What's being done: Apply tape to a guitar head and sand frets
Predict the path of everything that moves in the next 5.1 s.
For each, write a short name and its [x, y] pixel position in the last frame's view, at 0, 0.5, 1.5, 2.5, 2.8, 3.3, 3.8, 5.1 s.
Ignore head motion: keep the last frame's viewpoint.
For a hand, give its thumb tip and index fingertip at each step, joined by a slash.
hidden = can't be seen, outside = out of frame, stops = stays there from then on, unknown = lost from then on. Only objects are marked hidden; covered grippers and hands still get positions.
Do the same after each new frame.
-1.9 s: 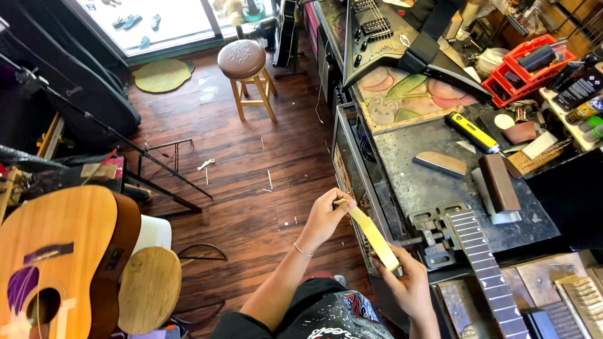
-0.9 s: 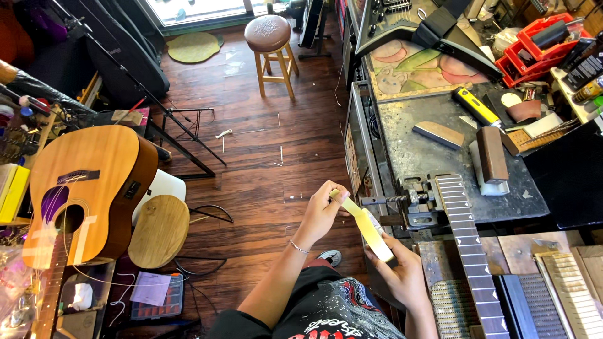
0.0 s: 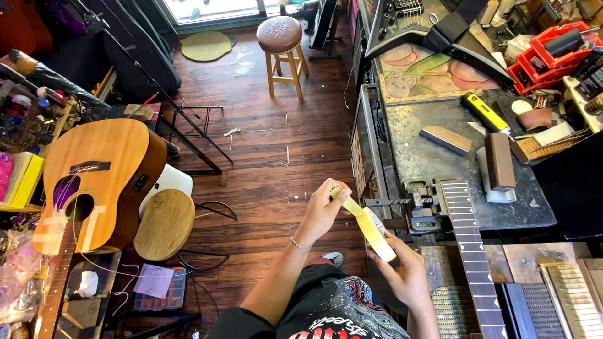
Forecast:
yellow masking tape roll: [377, 236] [372, 236] [370, 210] [333, 48] [333, 5] outside outside outside
left hand: [347, 190]/[348, 194] [341, 190]/[341, 194] [340, 168]/[339, 173] [310, 26]/[312, 30] outside outside outside outside
right hand: [372, 256]/[373, 243] [368, 256]/[367, 245] [367, 225]/[367, 216] [330, 58]/[332, 51] [333, 17]/[334, 12] outside outside outside

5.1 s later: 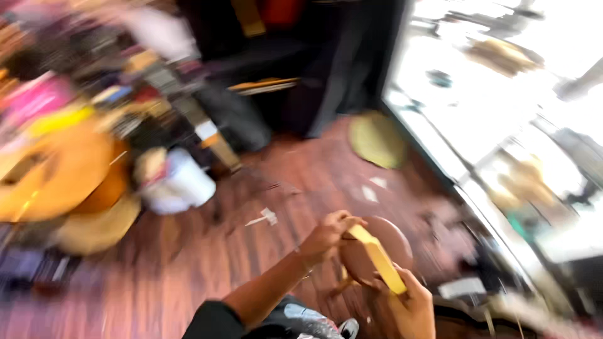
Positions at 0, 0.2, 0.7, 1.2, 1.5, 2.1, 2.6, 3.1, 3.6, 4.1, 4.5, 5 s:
yellow masking tape roll: [384, 266] [314, 248] [152, 286] [30, 336] outside outside outside outside outside outside outside outside
left hand: [356, 220]/[358, 225] [276, 216]/[274, 223] [96, 292]/[98, 302] outside outside outside outside outside outside outside outside outside
right hand: [374, 287]/[378, 271] [316, 266]/[312, 255] [160, 301]/[160, 289] outside outside outside outside outside outside outside outside outside

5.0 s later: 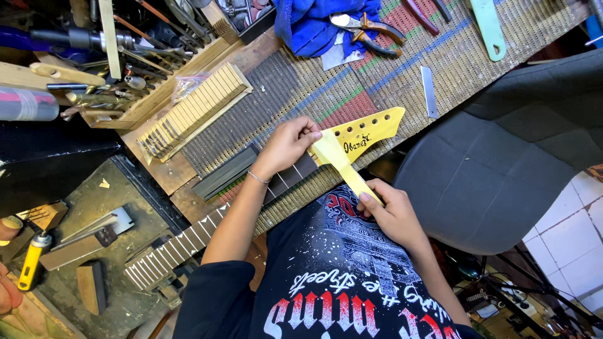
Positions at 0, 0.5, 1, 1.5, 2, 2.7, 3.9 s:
yellow masking tape roll: [365, 192] [359, 194] [359, 191] [310, 223] [297, 281] [290, 305] outside
left hand: [318, 136]/[318, 135] [315, 138]/[316, 136] [312, 133]/[312, 130] [248, 203]/[250, 202] [232, 278]/[231, 276] [233, 292]/[236, 287] [263, 318]/[270, 312]
right hand: [360, 192]/[357, 199] [355, 195]/[352, 199] [357, 196]/[354, 202] [317, 223]/[321, 226] [307, 292]/[310, 288] [320, 328]/[314, 314] outside

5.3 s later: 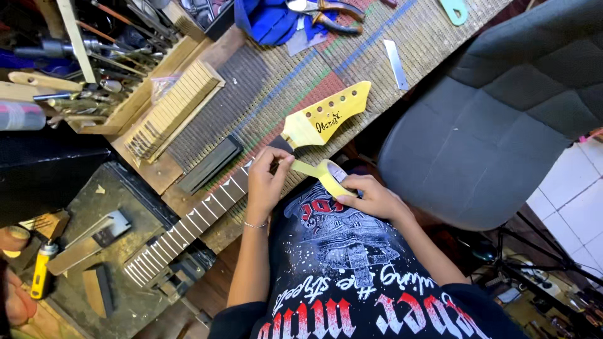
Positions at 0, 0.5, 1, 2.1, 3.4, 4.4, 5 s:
yellow masking tape roll: [336, 181] [367, 189] [385, 207] [378, 192] [378, 188] [345, 155] [342, 151]
left hand: [292, 156]/[289, 158] [311, 167]/[310, 152] [315, 192]/[326, 183] [305, 214]/[309, 215] [324, 166]/[315, 148] [304, 102]/[300, 99] [300, 100]/[295, 98]
right hand: [335, 199]/[338, 196] [370, 210]/[371, 210] [386, 227]/[387, 226] [386, 200]/[377, 199] [378, 198]/[377, 205] [339, 156]/[340, 168] [339, 154]/[341, 167]

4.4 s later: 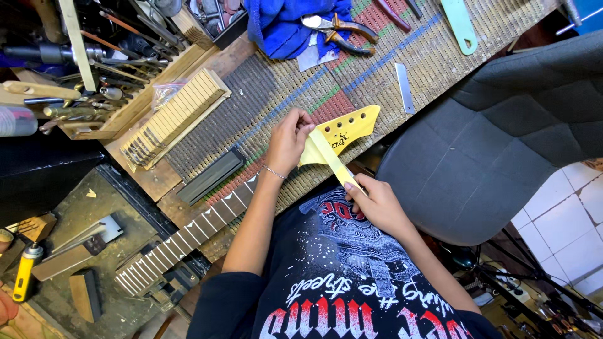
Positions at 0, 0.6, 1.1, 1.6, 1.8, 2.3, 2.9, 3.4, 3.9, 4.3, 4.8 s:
left hand: [314, 126]/[310, 123] [309, 122]/[305, 119] [309, 121]/[304, 118] [315, 122]/[308, 113] [322, 139]/[317, 124] [316, 125]/[313, 124] [315, 122]/[312, 122] [315, 123]/[312, 122] [314, 123]/[312, 123] [314, 124]/[313, 125] [321, 131]/[313, 116]

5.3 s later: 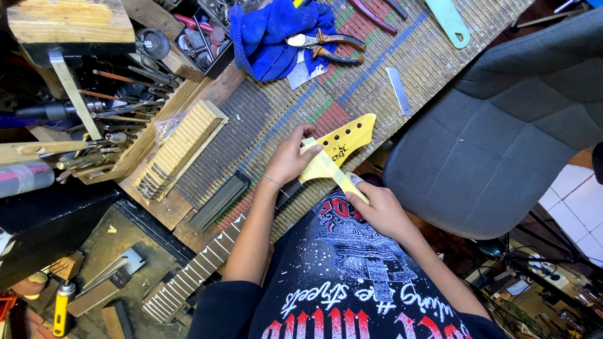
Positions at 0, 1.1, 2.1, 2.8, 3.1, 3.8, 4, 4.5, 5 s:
yellow masking tape roll: [354, 188] [356, 191] [355, 189] [355, 194] [355, 197] [357, 204] stops
left hand: [324, 153]/[317, 132] [337, 159]/[310, 121] [324, 157]/[313, 138] [334, 183]/[329, 160] [346, 194]/[347, 173] [346, 197]/[349, 185] [346, 198]/[351, 186] [345, 202]/[351, 190] [347, 204]/[352, 192]
right hand: [347, 194]/[354, 205] [347, 195]/[353, 203] [348, 195]/[354, 203] [352, 196]/[352, 206] [350, 195]/[354, 203] [395, 98]/[404, 94] [392, 98]/[400, 92] [394, 108]/[399, 101] [347, 171]/[344, 175]

